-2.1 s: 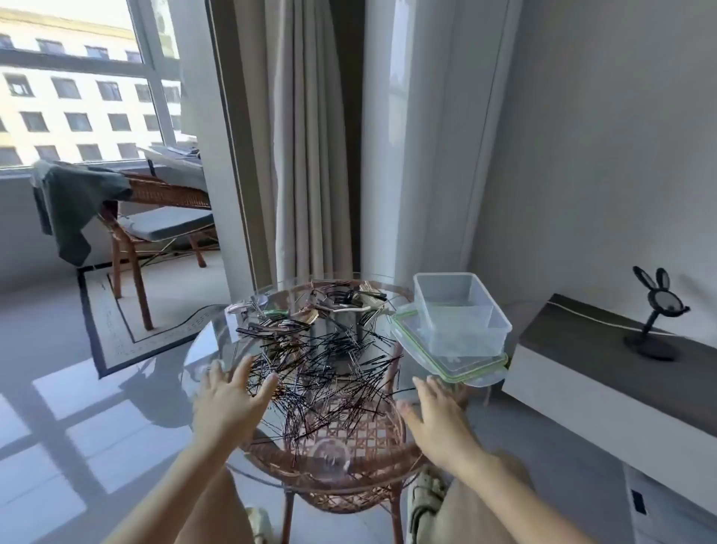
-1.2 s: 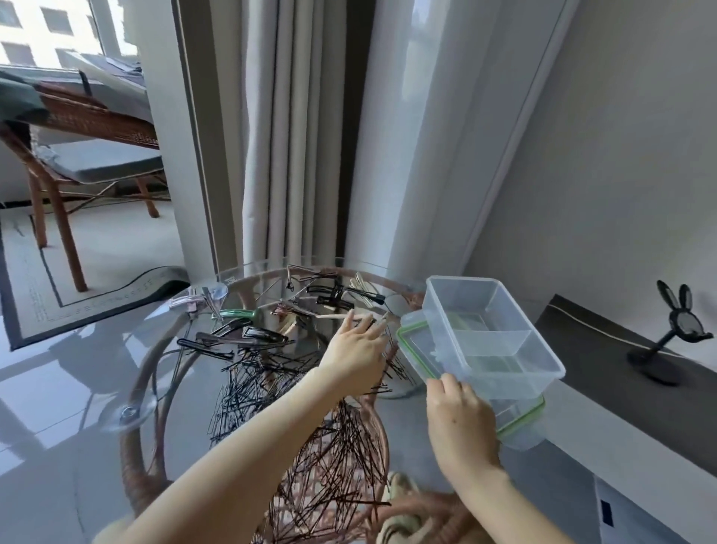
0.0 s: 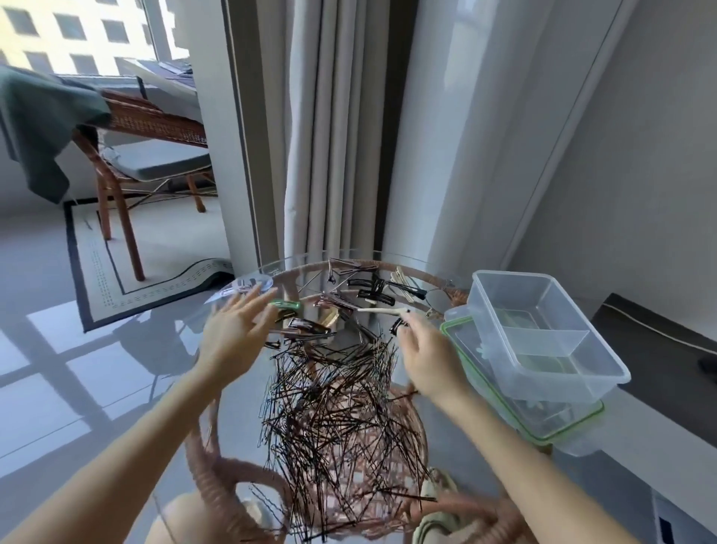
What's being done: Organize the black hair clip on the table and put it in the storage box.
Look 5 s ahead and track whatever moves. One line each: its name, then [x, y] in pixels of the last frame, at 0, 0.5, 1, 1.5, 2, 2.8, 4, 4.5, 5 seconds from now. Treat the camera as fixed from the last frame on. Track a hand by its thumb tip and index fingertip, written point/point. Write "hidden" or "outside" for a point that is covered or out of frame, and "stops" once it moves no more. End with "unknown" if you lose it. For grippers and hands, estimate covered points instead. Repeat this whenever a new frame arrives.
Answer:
pile of black bobby pins: [339, 426] [339, 426] [339, 426] [339, 426] [351, 431] [355, 390] [333, 402] [334, 402] [363, 436]
pile of assorted large hair clips: [336, 303] [327, 315] [329, 333] [332, 339] stops
left hand: [285, 304]/[281, 284] [306, 294]/[309, 283] [316, 258]/[319, 256] [319, 292]/[330, 299] outside/[346, 423] [363, 405]/[341, 354] [314, 454]/[276, 380] [318, 420]/[314, 378] [298, 392]/[305, 383]
right hand: [398, 326]/[397, 311] [359, 296]/[361, 287] [348, 259]/[345, 256] [342, 299]/[329, 300] [406, 534]/[389, 403] [400, 379]/[400, 347] [354, 453]/[398, 369] [387, 410]/[370, 414] [406, 365]/[400, 360]

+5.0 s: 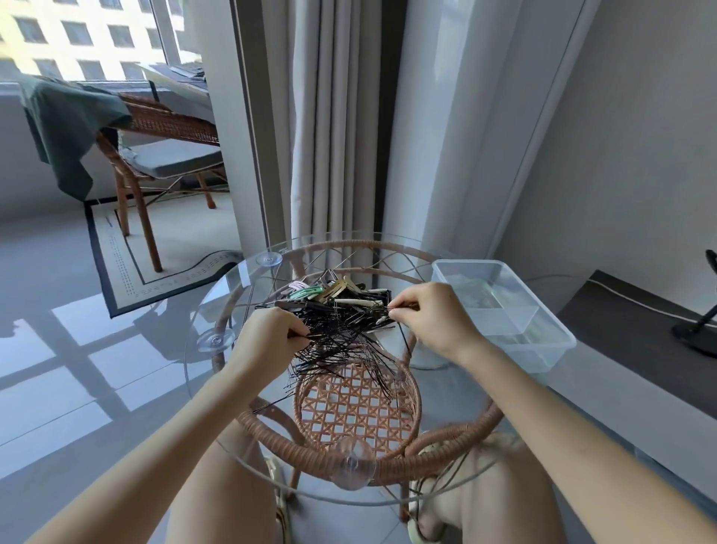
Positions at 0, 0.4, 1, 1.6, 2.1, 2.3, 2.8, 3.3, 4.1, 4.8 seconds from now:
pile of black bobby pins: [339, 340] [339, 340] [339, 340] [339, 340] [339, 340] [339, 340] [339, 340] [339, 348] [337, 346] [372, 347]
bunch of black bobby pins: [390, 311] [440, 271] [498, 334] [489, 338] [489, 338] [489, 338] hidden hidden hidden hidden
bunch of black bobby pins: hidden hidden hidden [342, 313] [516, 296] [517, 330] hidden hidden hidden hidden
bunch of black bobby pins: hidden hidden hidden hidden hidden hidden hidden hidden [361, 355] [476, 287]
left hand: [305, 333]/[311, 327] [312, 332]/[317, 325] [324, 335]/[331, 330] [356, 314]/[360, 307] [496, 280]/[511, 289] [509, 321]/[513, 323] [398, 303]/[400, 292] [334, 382]/[295, 318] [332, 367]/[316, 329] [300, 358]/[325, 354]
right hand: [391, 309]/[387, 307] [455, 276]/[454, 272] [495, 332]/[491, 331] [508, 310]/[504, 315] [558, 301]/[552, 310] [562, 311]/[557, 320] [464, 352]/[456, 332] [341, 392]/[378, 322] [370, 351]/[363, 349] [493, 302]/[488, 302]

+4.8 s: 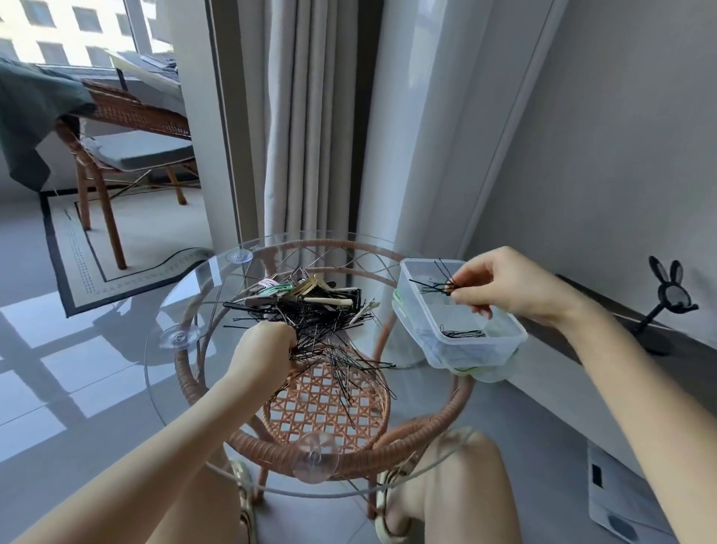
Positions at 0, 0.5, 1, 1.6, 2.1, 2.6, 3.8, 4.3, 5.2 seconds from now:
pile of black bobby pins: [328, 348] [328, 348] [328, 348] [328, 348] [328, 348] [319, 352] [312, 342] [326, 341] [334, 343]
bunch of black bobby pins: [439, 285] [456, 331] hidden hidden hidden hidden hidden hidden hidden
bunch of black bobby pins: hidden hidden [332, 301] [464, 324] hidden hidden hidden hidden hidden
bunch of black bobby pins: hidden hidden hidden hidden hidden hidden [328, 341] [463, 290] hidden
left hand: [268, 355]/[293, 351] [285, 343]/[293, 345] [327, 300]/[336, 302] [453, 317]/[463, 321] [407, 291]/[428, 295] [289, 406]/[281, 352] [310, 362]/[303, 317] [325, 359]/[312, 317] [320, 353]/[325, 335]
right hand: [454, 299]/[450, 299] [451, 330]/[436, 328] [474, 314]/[462, 308] [513, 315]/[503, 312] [475, 319]/[464, 313] [311, 405]/[356, 334] [339, 338]/[333, 337] [460, 288]/[453, 286] [419, 313]/[418, 306]

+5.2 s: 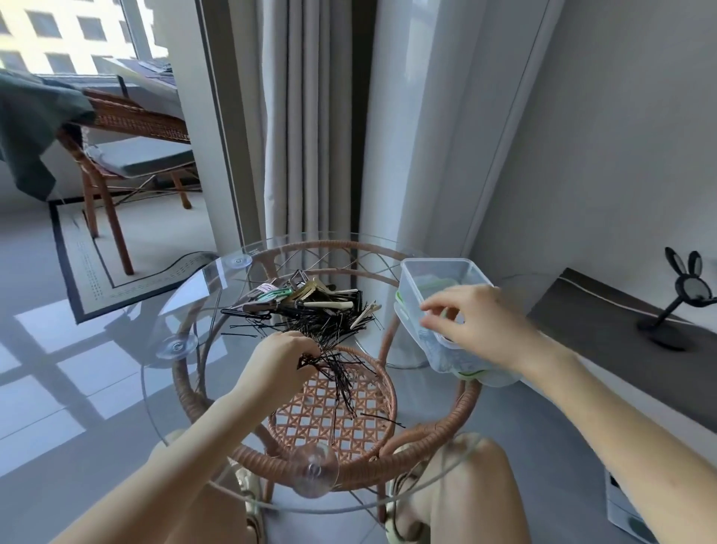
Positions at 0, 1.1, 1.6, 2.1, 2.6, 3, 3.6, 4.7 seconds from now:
pile of black bobby pins: [328, 353] [323, 354] [323, 354] [323, 354] [323, 354] [323, 354] [323, 354] [278, 324]
bunch of black bobby pins: hidden [353, 354] [453, 290] hidden hidden hidden hidden hidden
bunch of black bobby pins: hidden [283, 371] [281, 370] [305, 341] [470, 286] [463, 329] hidden hidden
left hand: [319, 360]/[324, 341] [289, 365]/[282, 362] [281, 361]/[282, 359] [313, 336]/[315, 330] [464, 285]/[463, 291] [470, 328]/[468, 315] [301, 436]/[279, 408] [243, 341]/[263, 325]
right hand: [418, 318]/[418, 310] [357, 360]/[362, 366] [456, 293]/[443, 289] [466, 304]/[454, 302] [527, 301]/[511, 304] [521, 304]/[507, 307] [343, 426]/[376, 397] [296, 325]/[313, 313]

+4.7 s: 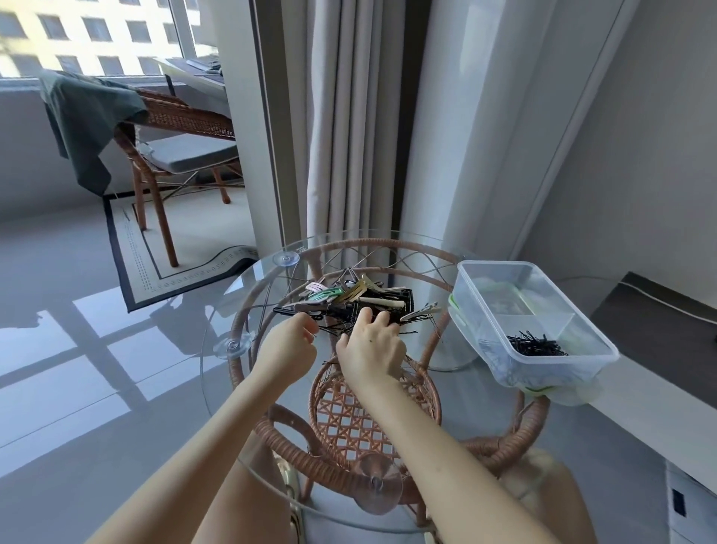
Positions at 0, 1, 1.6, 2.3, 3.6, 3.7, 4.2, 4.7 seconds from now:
pile of black bobby pins: [338, 329] [376, 365] [401, 380] [422, 386] [377, 368] [372, 367] [376, 382] [419, 389]
bunch of black bobby pins: hidden hidden [423, 324] [526, 314] hidden hidden hidden hidden
bunch of black bobby pins: hidden hidden hidden hidden hidden hidden [376, 347] [477, 273]
left hand: [298, 342]/[315, 326] [373, 380]/[386, 337] [384, 382]/[384, 328] [401, 376]/[394, 320] [369, 376]/[374, 345] [369, 371]/[373, 345] [351, 378]/[341, 326] [400, 383]/[373, 334]
right hand: [349, 327]/[365, 316] [402, 363]/[395, 367] [432, 323]/[430, 328] [530, 324]/[518, 316] [365, 374]/[374, 351] [369, 367]/[372, 350] [381, 347]/[396, 364] [486, 280]/[491, 294]

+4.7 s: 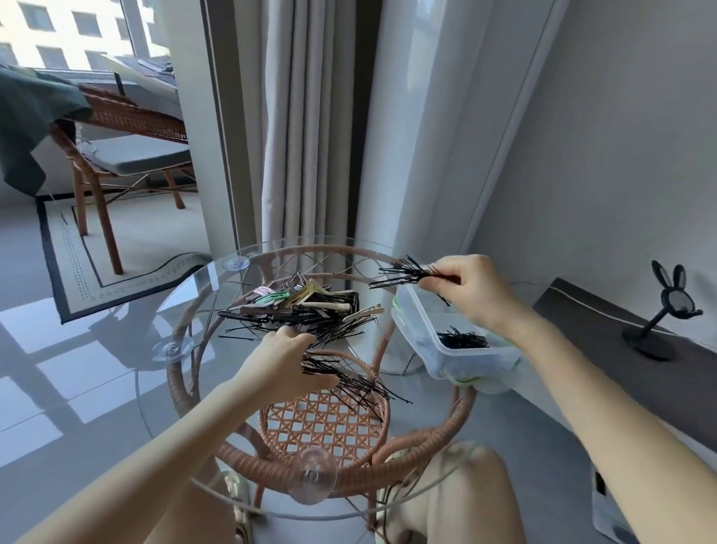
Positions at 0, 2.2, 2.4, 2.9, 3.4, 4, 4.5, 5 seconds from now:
pile of black bobby pins: [347, 379] [321, 384] stops
bunch of black bobby pins: hidden hidden [343, 372] [357, 330] [454, 332] hidden hidden hidden
bunch of black bobby pins: hidden [324, 355] [305, 346] [288, 351] [381, 291] [462, 337] hidden hidden
left hand: [340, 380]/[317, 334] [314, 365]/[317, 359] [296, 358]/[295, 355] [294, 340]/[288, 345] [388, 290]/[386, 291] [465, 331]/[460, 326] [362, 313]/[364, 312] [337, 368]/[326, 332]
right hand: [416, 280]/[420, 293] [350, 392]/[380, 370] [351, 375]/[351, 379] [370, 327]/[363, 323] [465, 327]/[457, 330] [512, 311]/[502, 318] [410, 370]/[396, 355] [335, 374]/[329, 349]

